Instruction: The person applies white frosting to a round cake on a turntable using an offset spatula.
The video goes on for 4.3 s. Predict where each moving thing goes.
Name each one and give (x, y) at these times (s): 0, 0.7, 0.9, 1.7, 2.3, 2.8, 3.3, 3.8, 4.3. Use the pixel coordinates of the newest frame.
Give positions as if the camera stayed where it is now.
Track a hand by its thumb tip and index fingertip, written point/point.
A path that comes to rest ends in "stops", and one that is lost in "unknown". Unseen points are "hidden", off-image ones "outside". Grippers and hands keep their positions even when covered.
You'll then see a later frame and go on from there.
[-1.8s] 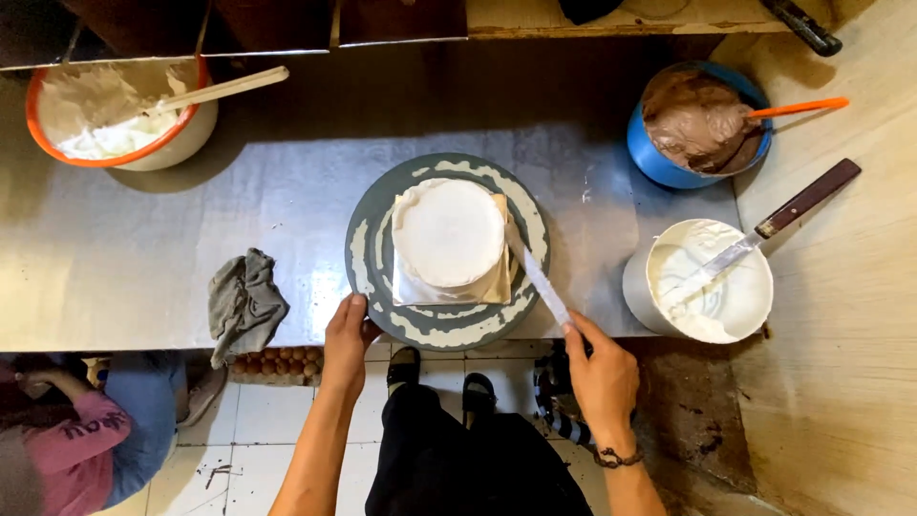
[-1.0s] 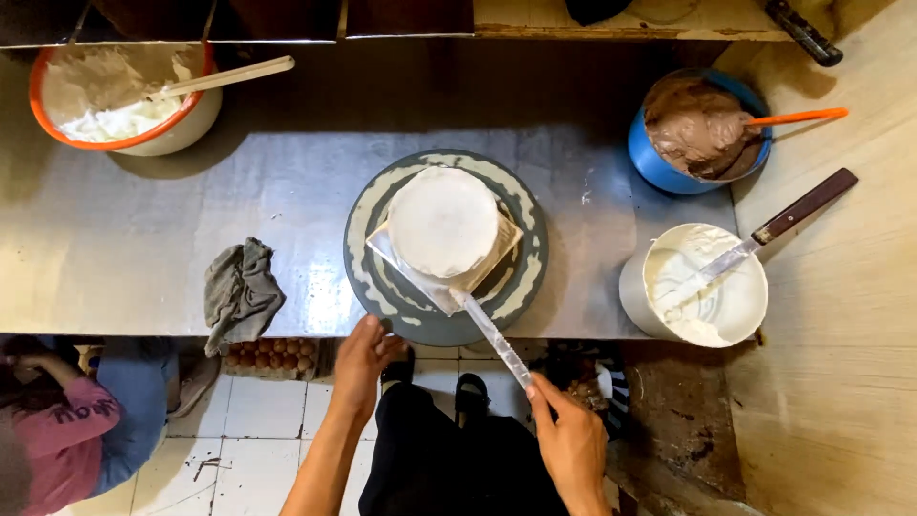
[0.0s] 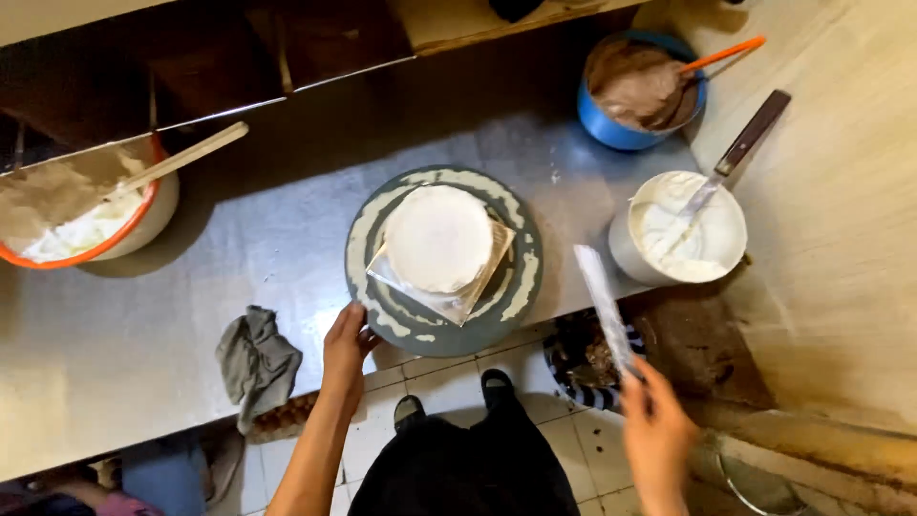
metal icing spatula with black handle: (618, 341) (530, 349) (527, 358) (517, 376) (513, 385) (681, 375) (556, 295) (519, 297) (676, 343)
left hand: (355, 307)/(369, 299) (399, 347)/(414, 348) (379, 331)/(397, 328) (407, 339)/(415, 339) (389, 332)/(401, 326) (396, 337)/(408, 336) (382, 324)/(389, 314) (389, 332)/(397, 324) (380, 342)/(394, 337)
right hand: (631, 378)/(638, 358) (543, 375)/(546, 360) (541, 383)/(546, 368) (529, 396)/(533, 383) (529, 411)/(532, 394) (675, 421)/(701, 401) (572, 367)/(570, 322) (536, 364)/(529, 318) (656, 367)/(658, 340)

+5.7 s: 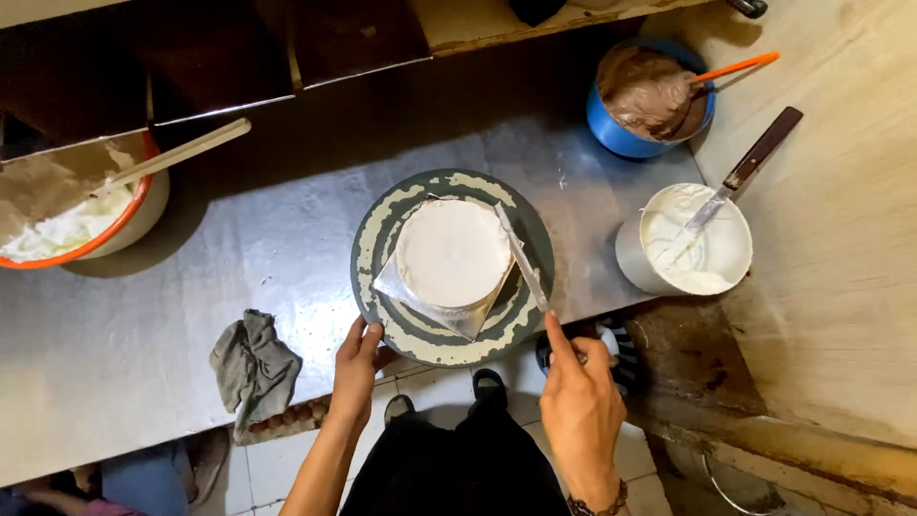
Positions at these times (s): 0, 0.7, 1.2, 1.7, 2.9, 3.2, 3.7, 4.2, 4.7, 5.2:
metal icing spatula with black handle: (539, 295) (492, 348) (704, 319) (671, 355) (495, 332) (704, 346) (682, 309) (671, 385) (543, 288) (519, 293)
worn dark green cake turntable: (453, 267) (453, 264) (435, 260) (454, 267) (453, 267) (455, 266) (438, 263) (439, 262) (451, 261) (453, 263)
round white frosted cake on square foil board: (453, 255) (455, 253) (429, 249) (452, 251) (455, 250) (456, 249) (433, 246) (437, 248) (456, 241) (460, 244)
left hand: (375, 326)/(379, 308) (376, 325)/(380, 308) (378, 337)/(393, 334) (354, 299)/(361, 286) (373, 325)/(378, 310) (352, 342)/(353, 327) (358, 335)/(370, 330) (371, 329)/(369, 316) (375, 316)/(374, 297) (378, 318)/(378, 297)
right hand: (555, 363)/(551, 315) (523, 410)/(512, 364) (694, 379)/(705, 338) (669, 428)/(681, 383) (529, 376)/(522, 329) (696, 381)/(697, 359) (670, 360)/(694, 318) (665, 455)/(682, 409) (552, 355)/(556, 313) (529, 360)/(531, 313)

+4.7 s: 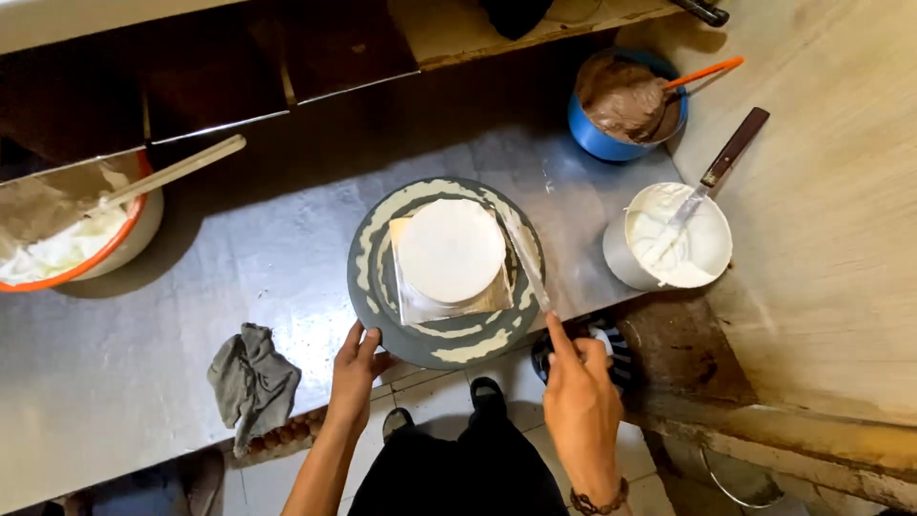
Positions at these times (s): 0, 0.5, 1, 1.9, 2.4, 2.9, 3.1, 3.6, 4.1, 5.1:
metal icing spatula with black handle: (540, 294) (518, 300) (484, 335) (670, 282) (670, 389) (556, 310) (540, 304) (517, 302) (478, 340) (662, 351)
worn dark green cake turntable: (447, 274) (450, 275) (447, 276) (429, 270) (423, 272) (446, 272) (446, 272) (446, 271) (446, 272) (429, 272)
round white frosted cake on square foil board: (451, 254) (455, 256) (452, 257) (428, 250) (424, 253) (452, 255) (452, 257) (452, 254) (452, 254) (434, 255)
left hand: (375, 331)/(372, 312) (378, 332)/(376, 312) (377, 334)/(376, 316) (358, 345)/(374, 343) (366, 341)/(384, 342) (372, 322)/(362, 303) (374, 325)/(367, 305) (377, 327)/(371, 308) (378, 329)/(372, 311) (345, 341)/(360, 336)
right hand: (553, 359)/(555, 317) (531, 365)/(530, 318) (509, 381)/(507, 332) (657, 329)/(680, 293) (673, 463)/(685, 409) (566, 379)/(569, 333) (550, 369)/(552, 324) (530, 370)/(530, 324) (509, 390)/(503, 344) (654, 416)/(669, 370)

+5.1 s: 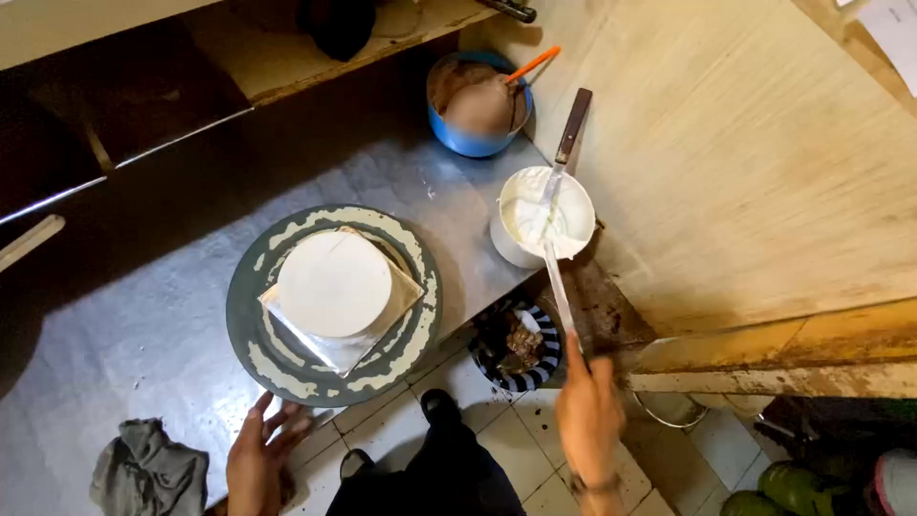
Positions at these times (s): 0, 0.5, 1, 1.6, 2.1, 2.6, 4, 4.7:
metal icing spatula with black handle: (566, 318) (537, 337) (454, 307) (416, 313) (390, 355) (598, 325) (603, 341) (585, 334)
left hand: (251, 408)/(273, 395) (267, 404)/(289, 392) (272, 378)/(266, 361) (280, 383)/(271, 364) (284, 385)/(277, 367) (245, 431)/(258, 422) (269, 424)/(281, 415) (267, 427)/(282, 419)
right hand: (574, 380)/(576, 334) (550, 370)/(544, 350) (480, 371)/(473, 331) (445, 373)/(431, 331) (426, 386)/(410, 346) (601, 342)/(599, 323) (613, 374)/(618, 352) (595, 361)/(595, 339)

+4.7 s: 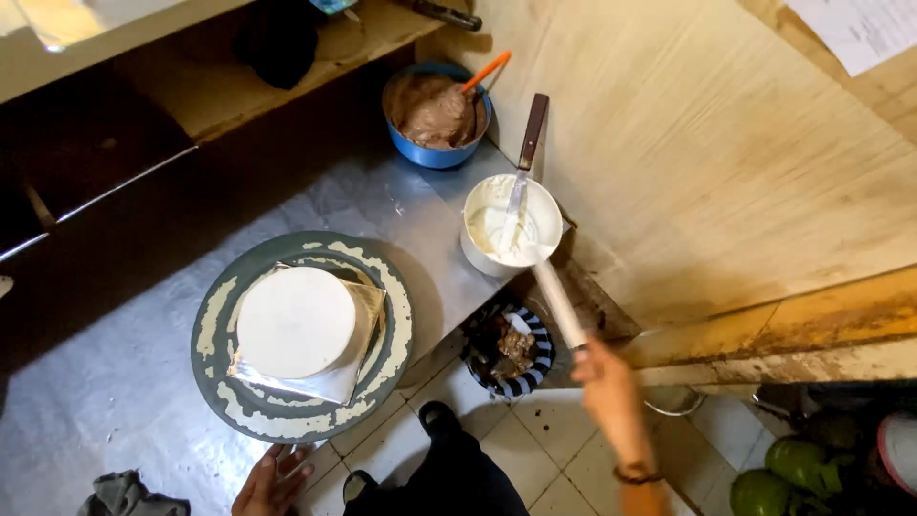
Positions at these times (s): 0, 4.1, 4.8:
metal icing spatula with black handle: (570, 330) (480, 317) (269, 490)
gray cloth rag: (132, 499) hidden outside
left hand: (263, 455)/(280, 444) (130, 436)/(166, 405) outside/(264, 510)
right hand: (583, 357)/(581, 334) (501, 379)/(503, 356) outside/(295, 497)

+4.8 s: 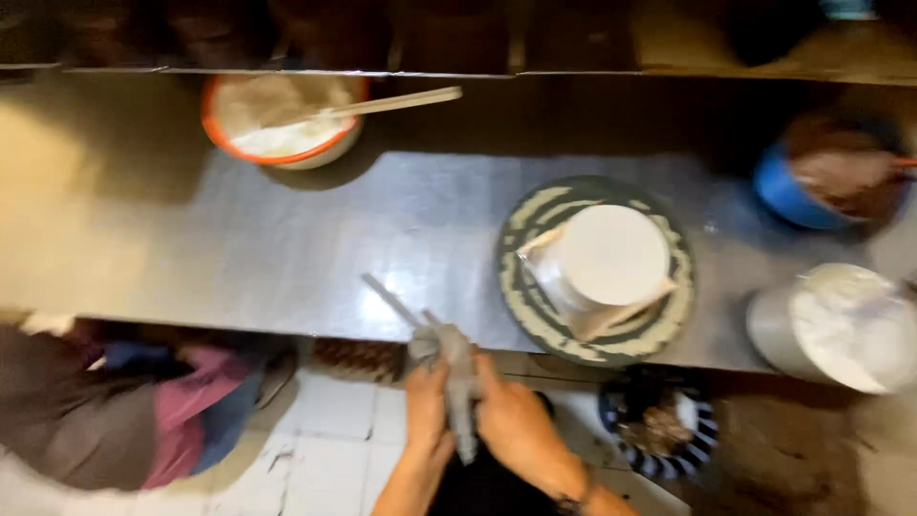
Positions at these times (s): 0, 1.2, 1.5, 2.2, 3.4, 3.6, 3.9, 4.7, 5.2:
metal icing spatula with black handle: (427, 330) (687, 315) (646, 336) (646, 336) (646, 336) (646, 336) (646, 336) (646, 336) hidden
gray cloth rag: (450, 376) (543, 413) (681, 419) (746, 252) outside (583, 497) (594, 466) (651, 446) (653, 334)
left hand: (447, 349)/(462, 343) (517, 404)/(515, 405) (662, 433)/(659, 405) (498, 451)/(492, 421) (536, 494)/(536, 496) (561, 479)/(555, 480) (605, 458)/(594, 449) (552, 357)/(552, 352) (554, 319)/(533, 304)
right hand: (485, 403)/(482, 355) (712, 342)/(731, 328) (714, 389)/(692, 375) (734, 227)/(734, 220) (664, 515)/(643, 514) (646, 479)/(656, 480) (595, 469)/(607, 440) (652, 413)/(653, 399) (649, 335)/(650, 328)

